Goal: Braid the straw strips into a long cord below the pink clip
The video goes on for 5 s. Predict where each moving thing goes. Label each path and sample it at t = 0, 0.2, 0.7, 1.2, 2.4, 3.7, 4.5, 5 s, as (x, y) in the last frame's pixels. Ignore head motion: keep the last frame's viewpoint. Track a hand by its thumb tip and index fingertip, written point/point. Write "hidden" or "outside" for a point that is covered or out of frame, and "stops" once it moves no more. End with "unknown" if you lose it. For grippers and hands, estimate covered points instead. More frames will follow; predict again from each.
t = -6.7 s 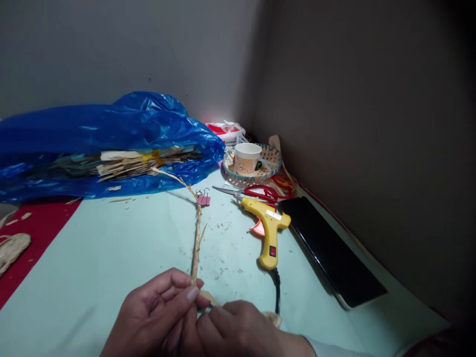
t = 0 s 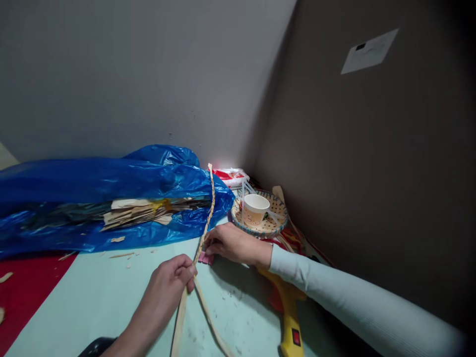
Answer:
left hand: (199, 265)/(191, 281) (197, 264)/(192, 280) (196, 263)/(198, 274) (196, 263)/(198, 275) (199, 258)/(202, 275) (198, 257)/(203, 269) (198, 254)/(201, 269) (201, 252)/(200, 270)
right hand: (209, 253)/(204, 256) (210, 252)/(210, 249) (207, 263)/(205, 254) (207, 263)/(200, 255) (206, 262)/(203, 252) stops

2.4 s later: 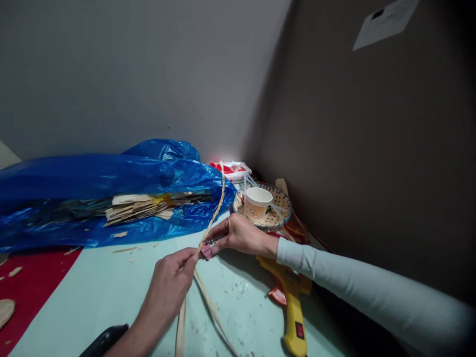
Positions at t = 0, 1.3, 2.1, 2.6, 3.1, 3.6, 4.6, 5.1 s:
right hand: (208, 256)/(205, 246) (206, 255)/(204, 244) (206, 253)/(205, 244) (206, 254)/(206, 242) (204, 255)/(208, 243) (210, 257)/(206, 248) (211, 255)/(214, 246) (209, 251)/(215, 244)

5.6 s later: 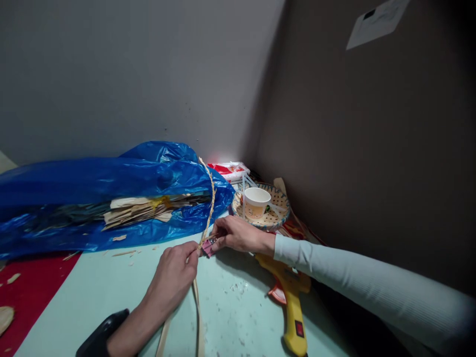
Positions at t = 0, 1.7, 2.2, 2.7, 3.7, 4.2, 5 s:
braided straw cord: hidden (202, 244) (200, 243) (197, 243) (195, 236) (196, 238) (194, 232)
right hand: (212, 252)/(216, 242) (211, 286)/(203, 299) (216, 284)/(207, 282) (216, 285)/(207, 284) (211, 273)/(210, 285) (211, 281)/(211, 291) (195, 200)/(197, 194)

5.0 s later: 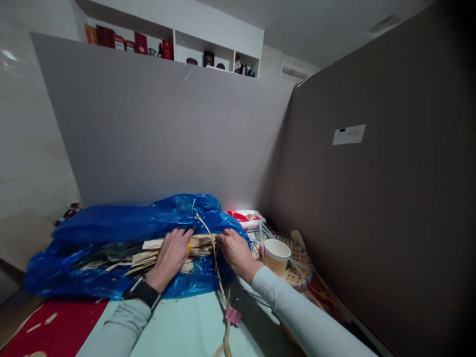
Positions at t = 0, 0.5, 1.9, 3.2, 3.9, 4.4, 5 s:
wide dried husk leaf: hidden hidden (252, 250) (256, 309) (261, 336) (278, 354) outside
left hand: (193, 241)/(193, 230) (195, 247)/(196, 238) (193, 249)/(192, 240) (279, 334)/(274, 316) (280, 329)/(270, 312) (291, 352)/(280, 349) (277, 340)/(267, 345)
right hand: (217, 248)/(219, 241) (218, 247)/(219, 241) (293, 266)/(289, 280) (273, 334)/(274, 353) (279, 330)/(281, 349) (278, 336)/(278, 331) (279, 341)/(262, 327)

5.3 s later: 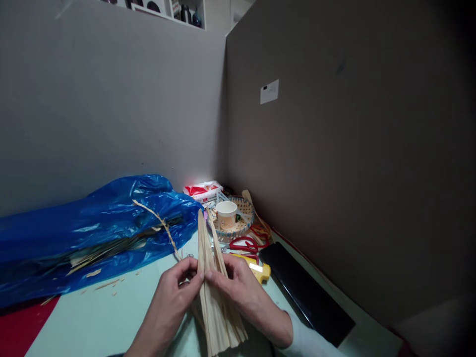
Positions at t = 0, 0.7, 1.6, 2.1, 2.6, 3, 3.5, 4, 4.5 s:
wide dried husk leaf: (214, 288) (223, 276) (233, 250) (213, 266) (271, 223) (211, 279) (213, 283) (213, 281) (211, 286)
narrow husk strips: hidden hidden (143, 245) (174, 260) (114, 251) (175, 267) (181, 271) stops
left hand: (213, 273)/(204, 277) (195, 259)/(194, 260) (171, 242)/(178, 239) (201, 254)/(201, 270) (146, 242)/(147, 245) (204, 254)/(201, 262) (209, 264)/(210, 265) (212, 267)/(211, 261) (208, 262)/(201, 262)
right hand: (204, 272)/(198, 268) (218, 255)/(216, 269) (221, 253)/(221, 268) (213, 259)/(211, 272) (264, 214)/(258, 222) (199, 272)/(208, 274) (206, 265)/(211, 272) stops

